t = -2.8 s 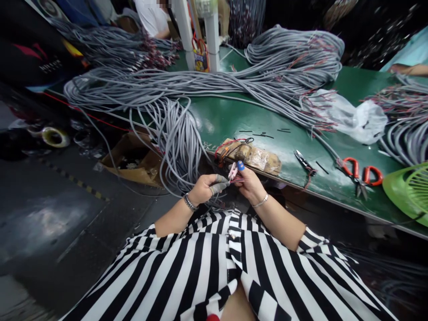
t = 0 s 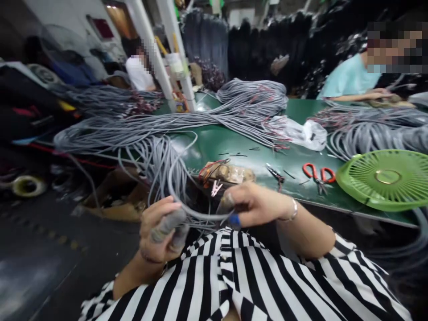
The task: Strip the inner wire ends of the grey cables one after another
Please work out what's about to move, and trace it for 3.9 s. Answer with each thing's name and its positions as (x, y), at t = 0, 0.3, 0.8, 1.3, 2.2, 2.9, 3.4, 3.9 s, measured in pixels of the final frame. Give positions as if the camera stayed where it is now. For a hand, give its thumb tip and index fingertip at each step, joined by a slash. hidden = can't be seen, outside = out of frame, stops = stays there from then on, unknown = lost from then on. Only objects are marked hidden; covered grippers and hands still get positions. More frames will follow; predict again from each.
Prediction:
grey cable: (201, 217) (195, 238) (187, 227) (194, 225) (198, 226) (203, 201) (206, 201) (205, 216)
left hand: (189, 223)/(188, 211) (199, 245)/(197, 253) (189, 225)/(190, 234) (192, 228)/(199, 228) (199, 227)/(205, 223) (207, 200)/(209, 198) (212, 201)/(214, 201) (208, 216)/(211, 214)
right hand: (233, 220)/(226, 221) (209, 233)/(207, 237) (194, 223)/(189, 202) (198, 217)/(205, 219) (223, 194)/(229, 201) (219, 180)/(216, 192) (217, 178)/(215, 188) (225, 180)/(221, 193)

